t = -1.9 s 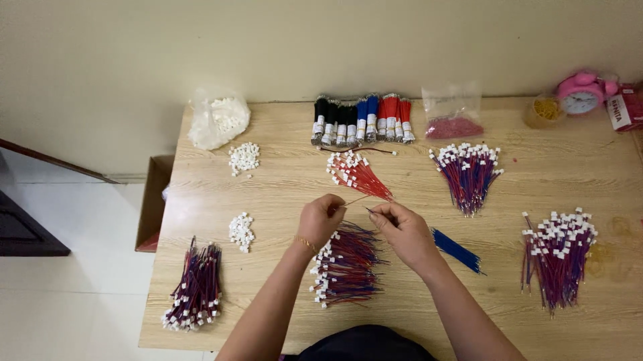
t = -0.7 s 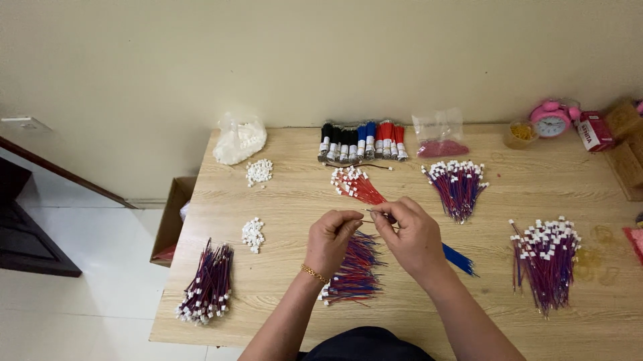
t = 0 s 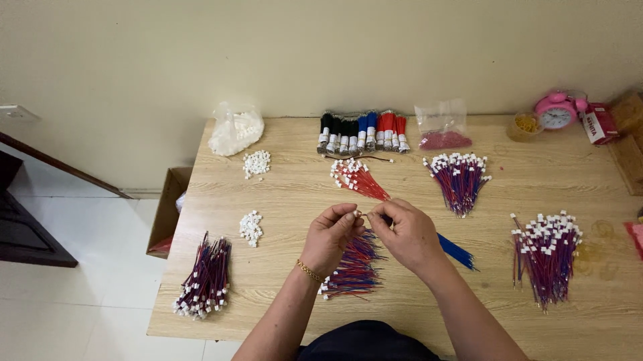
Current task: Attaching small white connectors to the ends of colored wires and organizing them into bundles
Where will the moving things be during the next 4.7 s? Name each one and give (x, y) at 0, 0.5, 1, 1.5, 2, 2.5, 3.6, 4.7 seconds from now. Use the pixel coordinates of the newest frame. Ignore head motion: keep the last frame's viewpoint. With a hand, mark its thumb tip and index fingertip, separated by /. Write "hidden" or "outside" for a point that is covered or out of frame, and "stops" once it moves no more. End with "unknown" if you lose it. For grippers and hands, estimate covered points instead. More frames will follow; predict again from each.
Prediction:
few blue wires: (374, 216) (375, 217) (380, 219) (378, 218) (364, 221) (393, 200) (367, 205) (365, 225)
red wire with white connector: hidden hidden hidden hidden hidden hidden (346, 208) (353, 225)
left hand: (352, 215)/(355, 207) (355, 216)/(358, 209) (356, 218)/(359, 212) (356, 217)/(359, 210) (350, 224)/(352, 218) (337, 196)/(338, 187) (343, 208)/(342, 202) (346, 225)/(345, 216)
right hand: (370, 217)/(373, 221) (371, 219)/(375, 222) (372, 219)/(376, 222) (367, 220)/(372, 223) (358, 221)/(360, 223) (393, 203)/(392, 206) (366, 208)/(366, 207) (362, 226)/(366, 228)

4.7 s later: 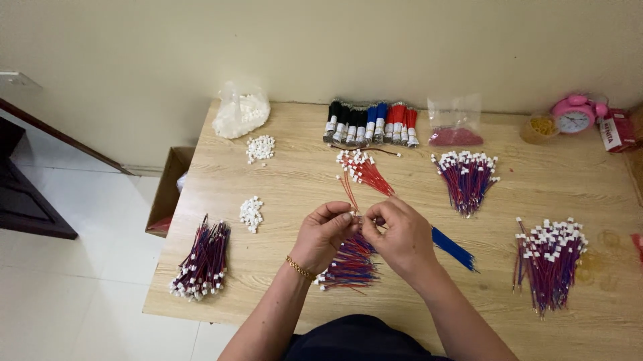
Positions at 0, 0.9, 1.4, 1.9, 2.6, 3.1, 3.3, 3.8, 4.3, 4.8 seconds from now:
bunch of blue wires: (451, 248) (445, 242) (444, 242) (476, 215) (427, 201) (390, 203) (386, 212) (394, 217) (387, 219) (386, 217)
red wire with white connector: (357, 218) (345, 228) (347, 221) hidden hidden hidden hidden hidden hidden hidden
red wire with white connector: (348, 193) (348, 193) (348, 193) (348, 193) (344, 192) (373, 199) (368, 207) (372, 214) stops
left hand: (349, 216)/(348, 208) (335, 233)/(338, 226) (332, 225)/(337, 219) (325, 194)/(329, 186) (335, 184)/(335, 185) (373, 203)/(374, 199) (367, 207)/(370, 207) (366, 214)/(371, 212) (357, 213)/(364, 210) (358, 210)/(365, 207)
right hand: (366, 219)/(370, 222) (433, 238)/(434, 224) (441, 234)/(448, 232) (474, 209)/(473, 205) (422, 194)/(415, 195) (388, 201)/(385, 203) (381, 215)/(380, 214) (384, 219)/(385, 215) (377, 220)/(379, 217) (375, 218)/(383, 218)

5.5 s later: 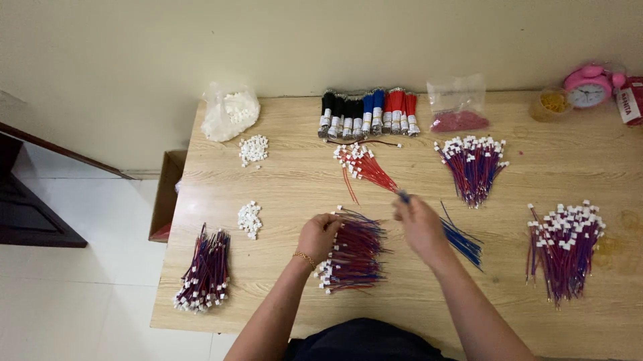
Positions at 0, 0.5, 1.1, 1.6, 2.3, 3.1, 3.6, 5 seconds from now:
bunch of blue wires: (406, 200) (408, 200) (394, 189) (390, 214) (384, 221) (370, 225) (424, 186) (385, 219)
red wire with white connector: hidden hidden (348, 171) (371, 212) (361, 222) (356, 224) hidden hidden
red wire with white connector: hidden hidden (349, 182) (349, 182) (349, 182) (349, 182) (349, 182) (364, 213)
left hand: (340, 223)/(342, 220) (344, 170)/(345, 167) (342, 175)/(341, 169) (368, 213)/(371, 211) (352, 218)/(359, 212) (351, 222)/(356, 219) (332, 192)/(332, 184) (362, 215)/(364, 212)
right hand: (399, 204)/(393, 208) (402, 204)/(402, 210) (389, 194)/(387, 199) (378, 215)/(378, 216) (370, 225)/(376, 219) (356, 227)/(362, 223) (416, 185)/(404, 191) (375, 222)/(375, 218)

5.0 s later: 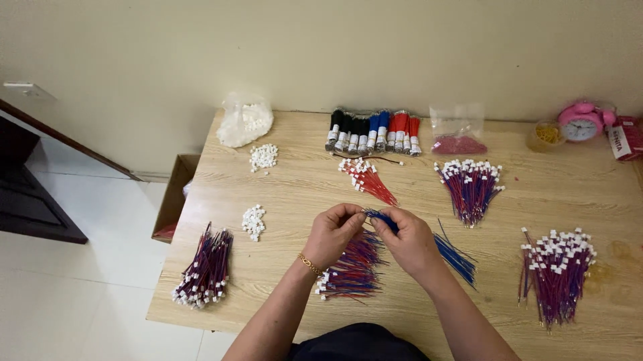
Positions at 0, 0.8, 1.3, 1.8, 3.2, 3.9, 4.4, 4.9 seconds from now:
bunch of blue wires: (384, 220) (384, 220) (390, 210) (419, 203) (385, 224) (385, 220) (380, 219) (375, 212)
red wire with white connector: hidden hidden hidden (360, 188) (364, 221) (364, 218) (361, 216) (361, 212)
left hand: (363, 217)/(364, 214) (358, 220)/(364, 215) (353, 225)/(356, 222) (359, 195)/(359, 188) (350, 216)/(359, 213) (354, 213)/(362, 210) stops
right hand: (374, 222)/(375, 218) (372, 225)/(377, 223) (382, 212)/(376, 217) (411, 201)/(407, 204) (372, 227)/(374, 226) (373, 225)/(377, 223) (367, 220)/(370, 221) (365, 214)/(369, 214)

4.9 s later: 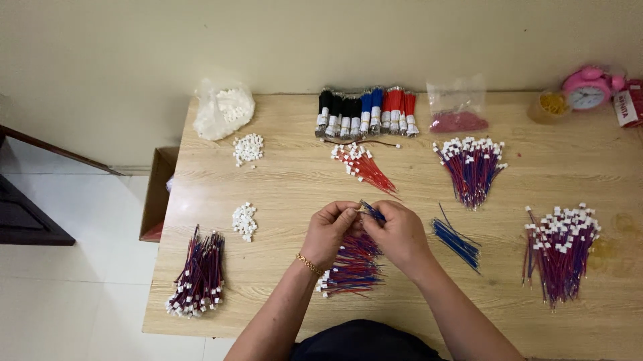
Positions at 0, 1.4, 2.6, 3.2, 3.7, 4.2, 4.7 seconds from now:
bunch of blue wires: (375, 214) (400, 193) (384, 224) (380, 220) (372, 215) (408, 182) (397, 192)
red wire with white connector: hidden (370, 185) (360, 222) (362, 220) (356, 219) hidden hidden
left hand: (353, 210)/(360, 207) (362, 191)/(364, 186) (355, 222)/(353, 210) (359, 220)/(356, 210) (355, 222)/(353, 212) (350, 187)/(349, 180) (355, 192)/(355, 185)
right hand: (364, 217)/(368, 216) (389, 195)/(390, 198) (372, 228)/(378, 225) (369, 227)/(376, 221) (360, 220)/(363, 219) (406, 182)/(398, 189) (383, 192)/(383, 191)

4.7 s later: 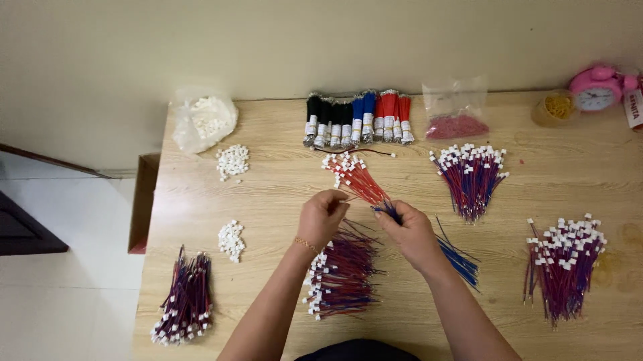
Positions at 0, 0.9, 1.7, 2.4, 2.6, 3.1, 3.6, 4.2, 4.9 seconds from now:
bunch of blue wires: (391, 212) (380, 266) (381, 263) (376, 248) (371, 250) (373, 243) (370, 242) (413, 203) (391, 218)
red wire with white connector: (354, 199) (356, 251) (358, 263) (358, 251) (354, 246) (355, 241) (355, 243) hidden hidden
left hand: (347, 207)/(347, 199) (344, 250)/(351, 244) (349, 257)/(355, 250) (351, 247)/(355, 240) (351, 242)/(355, 236) (351, 237)/(355, 231) (353, 241)/(357, 236) (335, 197)/(329, 191) (345, 207)/(344, 197)
right hand: (376, 212)/(375, 210) (366, 275)/(373, 267) (370, 269)/(374, 263) (364, 254)/(369, 249) (358, 253)/(365, 249) (361, 248)/(368, 247) (357, 250)/(364, 246) (406, 204)/(398, 207) (380, 221)/(380, 222)

